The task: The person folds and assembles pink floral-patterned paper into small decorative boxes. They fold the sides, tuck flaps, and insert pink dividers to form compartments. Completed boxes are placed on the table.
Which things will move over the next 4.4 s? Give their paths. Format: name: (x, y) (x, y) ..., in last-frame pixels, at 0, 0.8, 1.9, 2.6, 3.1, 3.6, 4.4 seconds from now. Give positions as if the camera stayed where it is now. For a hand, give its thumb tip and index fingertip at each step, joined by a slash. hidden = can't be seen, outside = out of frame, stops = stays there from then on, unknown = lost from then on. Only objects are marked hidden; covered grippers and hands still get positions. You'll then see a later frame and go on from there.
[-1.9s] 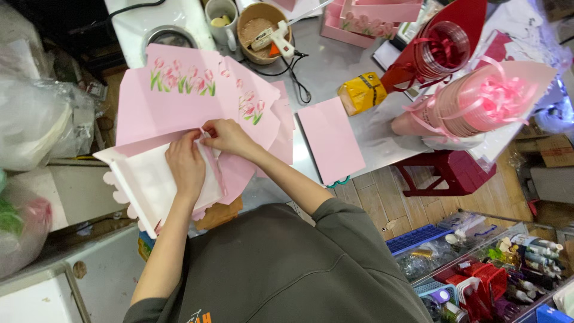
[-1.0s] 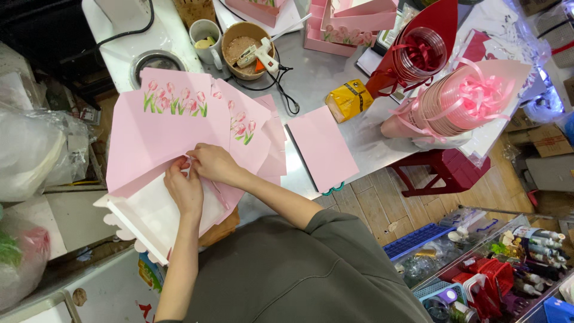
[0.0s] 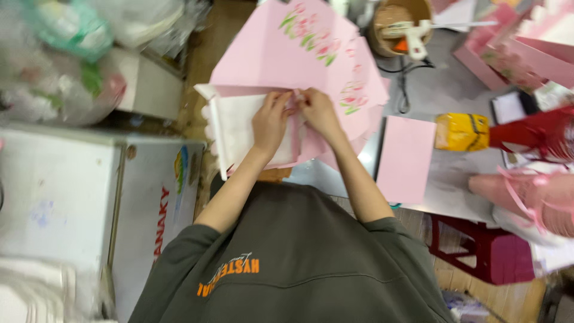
pink scalloped paper box: (253, 128) (254, 115) (275, 98) (268, 120) (270, 128) (272, 133) (272, 141)
left hand: (289, 110)/(289, 94) (286, 99)/(282, 89) (240, 102)/(219, 75) (257, 69)/(256, 57) (258, 79)/(265, 63) (273, 87)/(266, 68) (281, 100)/(280, 85)
right hand: (301, 99)/(300, 92) (296, 89)/(294, 89) (322, 87)/(319, 81) (286, 92)/(272, 63) (285, 91)/(277, 70) (284, 89)/(274, 89) (293, 102)/(287, 89)

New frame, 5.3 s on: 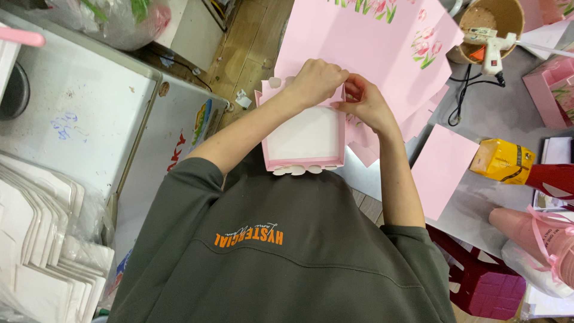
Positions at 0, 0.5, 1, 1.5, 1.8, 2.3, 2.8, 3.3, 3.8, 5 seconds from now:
pink scalloped paper box: (305, 127) (307, 127) (310, 124) (312, 118) (311, 120) (315, 153) (313, 155) (313, 117) (327, 89) (344, 114)
left hand: (332, 84)/(338, 78) (332, 88)/(331, 86) (328, 62)/(327, 43) (280, 88)/(298, 46) (292, 74)/(301, 60) (312, 96)/(301, 96) (294, 111)/(294, 99) (285, 66)/(292, 60) (299, 32)/(309, 30) (307, 42)/(319, 42)
right hand: (335, 107)/(335, 79) (333, 96)/(337, 71) (340, 88)/(347, 74) (336, 84)/(337, 70) (344, 91)/(348, 86) (328, 117)/(332, 90) (309, 108)/(319, 105) (356, 102)/(358, 85) (369, 60)/(375, 40) (420, 90)/(411, 68)

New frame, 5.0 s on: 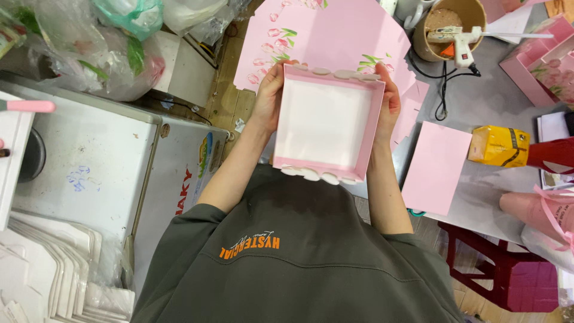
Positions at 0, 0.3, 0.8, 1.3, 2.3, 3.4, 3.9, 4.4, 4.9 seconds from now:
pink scalloped paper box: (327, 124) (325, 125) (341, 67) (405, 77) (500, 106) stops
pink tulip-print box blank: (327, 38) (327, 38) (327, 38) (327, 38) (350, 56) (338, 75) (340, 59) (337, 58) (333, 51)
left hand: (282, 67)/(293, 66) (287, 66)/(297, 62) (299, 86)/(271, 55) (306, 84)/(308, 66) (287, 112)/(297, 105) (293, 115)/(304, 104) (320, 112)/(322, 65) (337, 82)/(335, 58) (334, 100)/(340, 95)
right hand: (392, 91)/(380, 73) (386, 84)/(375, 87) (403, 98)/(405, 89) (437, 129)/(457, 116) (466, 131)/(482, 123) (369, 131)/(367, 120) (339, 117)/(360, 74) (342, 118)/(353, 81) (341, 119)/(361, 88)

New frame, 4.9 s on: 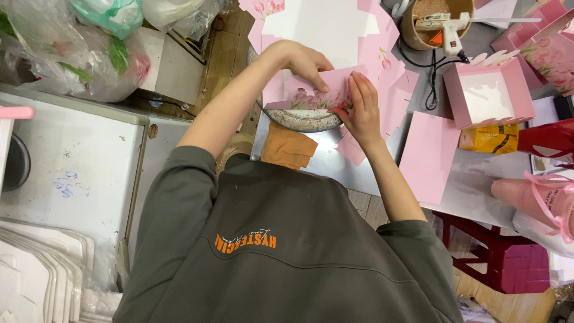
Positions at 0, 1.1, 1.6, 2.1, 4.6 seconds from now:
pink tulip-print box blank: (321, 40) (315, 47) (317, 73) (317, 69) (309, 96)
left hand: (324, 91)/(330, 86) (333, 90)/(332, 75) (302, 134)/(301, 120) (291, 134)/(296, 109) unknown
right hand: (332, 111)/(351, 78) (329, 112)/(350, 86) (348, 124)/(341, 117) (334, 128)/(330, 116) (324, 148)/(319, 92)

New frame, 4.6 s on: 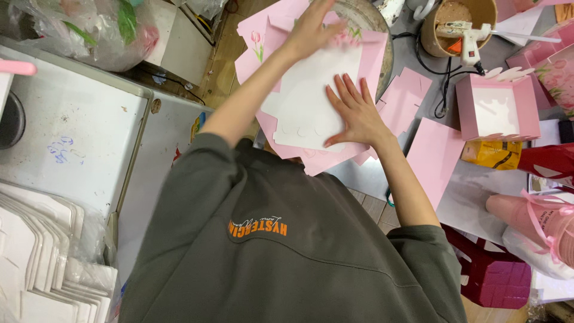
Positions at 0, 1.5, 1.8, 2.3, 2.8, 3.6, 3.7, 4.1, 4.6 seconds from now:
pink tulip-print box blank: (318, 90) (328, 55) (327, 60) (321, 62) (322, 63) (321, 61) (321, 61) (326, 65) (323, 81)
right hand: (326, 145)/(329, 87) (329, 105)/(347, 61) (327, 111)/(344, 72) (327, 113)/(352, 80) (326, 113)/(350, 81) (332, 110)/(341, 92) (337, 112)/(341, 98) (342, 116)/(347, 105) (345, 136)/(354, 122)

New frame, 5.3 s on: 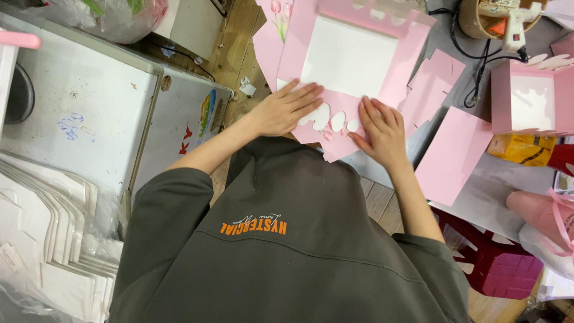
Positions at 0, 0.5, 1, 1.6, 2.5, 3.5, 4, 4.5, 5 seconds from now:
pink tulip-print box blank: (350, 63) (353, 33) (350, 31) (354, 26) (374, 43) (360, 37) (364, 30) (367, 33) (361, 45)
stack of pink tulip-print sheets: (330, 136) (330, 136) (330, 136) (330, 136) outside outside outside outside (436, 63)
left hand: (300, 120)/(320, 95) (323, 96)/(338, 71) (330, 89)/(341, 72) (319, 57)/(316, 45) (366, 25)/outside (311, 78)/(303, 67) (309, 63)/(305, 56) (328, 89)/(314, 57) (379, 112)/(376, 73)
right hand: (351, 133)/(361, 104) (358, 95)/(363, 76) (358, 97)/(357, 77) (354, 72)/(361, 56) (360, 71)/(374, 20) (374, 109)/(377, 104) (375, 92)/(384, 92) (354, 119)/(366, 95) (425, 92)/(411, 65)

